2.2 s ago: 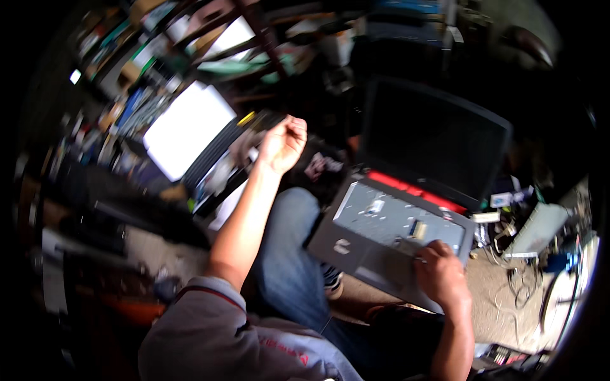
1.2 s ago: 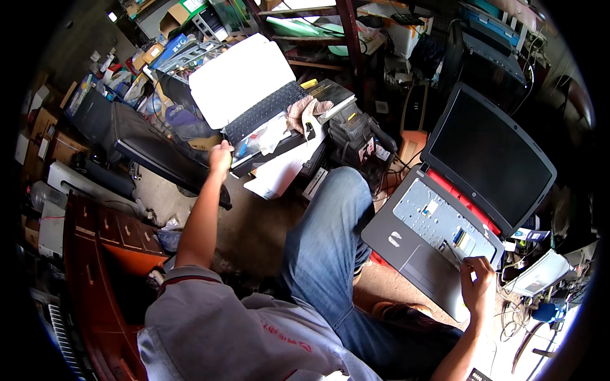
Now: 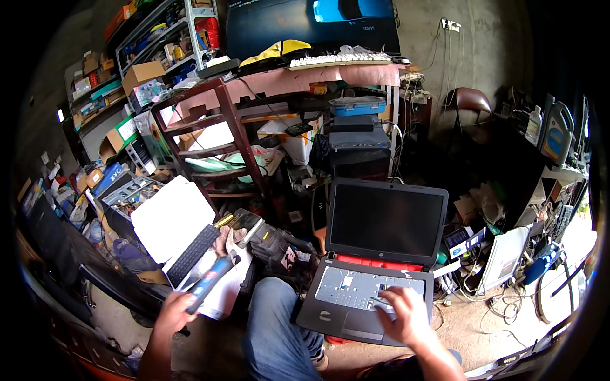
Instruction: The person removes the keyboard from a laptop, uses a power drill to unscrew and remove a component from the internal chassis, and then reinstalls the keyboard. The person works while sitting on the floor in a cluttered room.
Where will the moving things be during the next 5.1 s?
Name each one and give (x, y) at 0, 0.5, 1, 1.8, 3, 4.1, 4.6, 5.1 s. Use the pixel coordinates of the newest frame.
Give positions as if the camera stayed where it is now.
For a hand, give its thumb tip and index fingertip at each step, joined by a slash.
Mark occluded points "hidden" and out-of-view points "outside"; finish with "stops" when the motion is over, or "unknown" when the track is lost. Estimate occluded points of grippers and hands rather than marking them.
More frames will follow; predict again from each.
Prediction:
black electric screwdriver: (209, 283) (436, 273) (424, 272) (420, 276) (434, 266) (439, 269) (429, 269) (431, 267)
left hand: (192, 296)/(197, 305) (392, 265)/(392, 281) (376, 283)/(382, 285) (375, 289)/(382, 290) (377, 310)/(385, 306) (376, 293)/(381, 290) (370, 282)/(374, 286) (370, 279)/(376, 281)
right hand: (375, 312)/(380, 296) (422, 286)/(430, 278) (419, 274)/(419, 262) (430, 260)/(412, 268) (445, 257)/(430, 258) (428, 274)/(438, 256) (411, 274)/(427, 256) (424, 265)/(431, 256)

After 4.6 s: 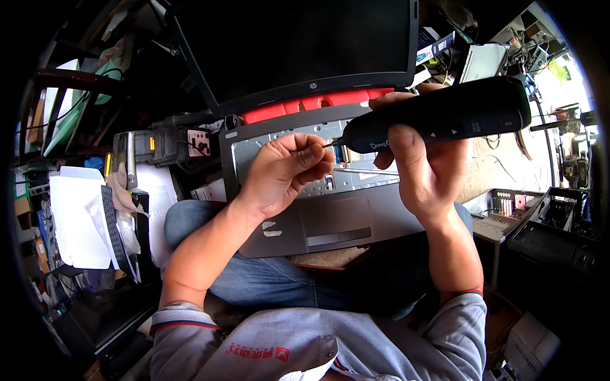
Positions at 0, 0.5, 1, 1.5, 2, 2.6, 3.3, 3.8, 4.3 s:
black electric screwdriver: (437, 115) (435, 106) (416, 94) (402, 85) (382, 75) (338, 61) (342, 60) (346, 61) (346, 63)
left hand: (314, 145)/(323, 145) (310, 139)/(323, 135) (312, 145)/(318, 126) (281, 134)/(271, 129) (266, 127)/(256, 129) (275, 122)/(267, 124) (276, 125)/(265, 130) stops
right hand: (401, 130)/(421, 82) (423, 104)/(424, 78) (372, 104)/(398, 80) (359, 102)/(384, 66) (339, 101)/(361, 62) (298, 98)/(327, 66) (300, 101)/(332, 73) stops

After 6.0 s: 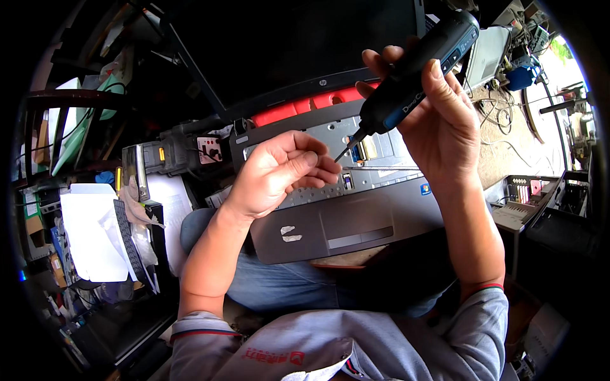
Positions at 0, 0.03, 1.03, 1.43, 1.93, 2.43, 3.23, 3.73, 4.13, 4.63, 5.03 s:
black electric screwdriver: (417, 74) (419, 76) (411, 84) (405, 91) (408, 96) (401, 110) (358, 99) (318, 112) (306, 114) (250, 125) (269, 124)
left hand: (312, 154)/(323, 152) (313, 157)/(323, 155) (327, 173)/(318, 168) (323, 167)/(309, 164) (321, 168)/(309, 162) (320, 172)/(310, 164) (286, 192)/(298, 163) (262, 194)/(281, 170) (258, 196)/(278, 172) (273, 191)/(268, 157) (282, 185)/(276, 153)
right hand: (439, 58)/(411, 48) (439, 59)/(410, 47) (381, 114)/(388, 51) (366, 130)/(382, 65) (365, 138)/(386, 64) (352, 177)/(362, 83) (312, 168)/(318, 95) (281, 181)/(278, 130) (274, 179)/(273, 131) (247, 195)/(240, 132) (246, 198)/(252, 140)

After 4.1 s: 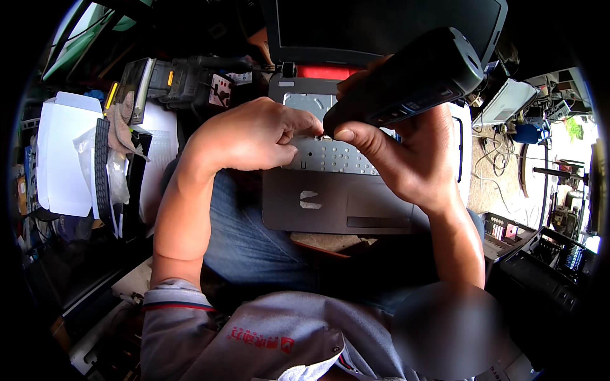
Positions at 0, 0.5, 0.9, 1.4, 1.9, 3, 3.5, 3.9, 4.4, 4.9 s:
black electric screwdriver: (402, 84) (338, 67) (350, 76) (330, 67) (315, 67) (313, 73) (311, 71) (310, 71) (310, 72) (317, 75)
left hand: (283, 150)/(307, 132) (312, 149)/(316, 112) (325, 145)/(331, 110) (318, 145)/(320, 110) (315, 143)/(314, 117) (320, 147)/(318, 123) (320, 148)/(317, 120) (320, 148)/(316, 120) (320, 148)/(316, 121) (326, 150)/(324, 115)
right hand: (341, 133)/(356, 84) (298, 142)/(320, 70) (304, 143)/(333, 83) (290, 145)/(315, 78) (291, 140)/(304, 71) (291, 147)/(299, 71) (289, 144)/(304, 78) (289, 146)/(303, 77) (290, 146)/(313, 85) (293, 155)/(305, 80)

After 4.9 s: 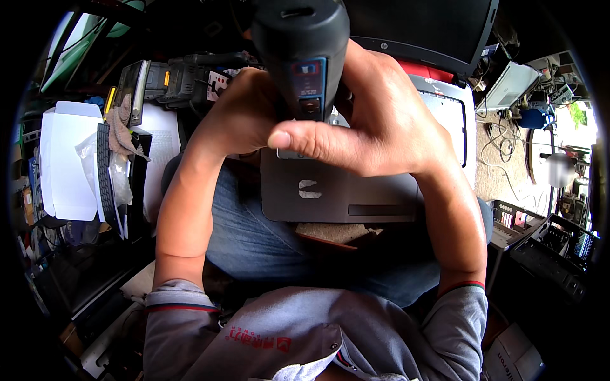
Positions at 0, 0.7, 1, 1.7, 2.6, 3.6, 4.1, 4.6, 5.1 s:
black electric screwdriver: (303, 61) (525, 105) (528, 160) (520, 155) (520, 160) (492, 138) (483, 111) (481, 100) (479, 102)
left hand: (320, 137)/(316, 101) (331, 89)/(340, 89) (385, 119)/(374, 127) (389, 146)/(393, 131) (389, 151)/(400, 136) (372, 139)/(383, 131) (410, 153)/(427, 103) (421, 146)/(431, 107) (422, 145)/(430, 108)
right hand: (282, 142)/(290, 66) (533, 108)/(512, 59) (545, 172)/(536, 119) (524, 164)/(517, 113) (513, 190)/(513, 116) (445, 146)/(462, 121) (426, 141)/(440, 108) (430, 127)/(436, 107) (428, 136)/(436, 96)

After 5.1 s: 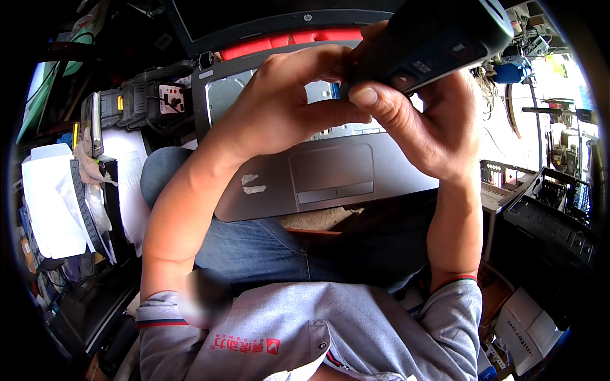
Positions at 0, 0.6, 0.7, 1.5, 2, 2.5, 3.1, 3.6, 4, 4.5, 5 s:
black electric screwdriver: (421, 48) (416, 49) (415, 47) (413, 49) (414, 50) (413, 51) (376, 12) (104, 205) (107, 197) (104, 195) (110, 204)
left hand: (364, 113)/(367, 70) (364, 113)/(366, 74) (363, 113)/(366, 75) (364, 116)/(365, 82) (363, 116)/(365, 77) (365, 114)/(364, 78) (334, 94)/(311, 31) (112, 227)/(106, 223) (110, 221)/(102, 218) (107, 215)/(93, 214) (99, 220)/(86, 212)
right hand: (355, 99)/(363, 52) (352, 103)/(362, 43) (352, 102)/(361, 40) (351, 96)/(359, 48) (349, 99)/(359, 45) (356, 98)/(359, 51) (415, 97)/(418, 35) (427, 100)/(427, 74) (416, 101)/(418, 75) (409, 107)/(415, 82) (403, 104)/(407, 80)

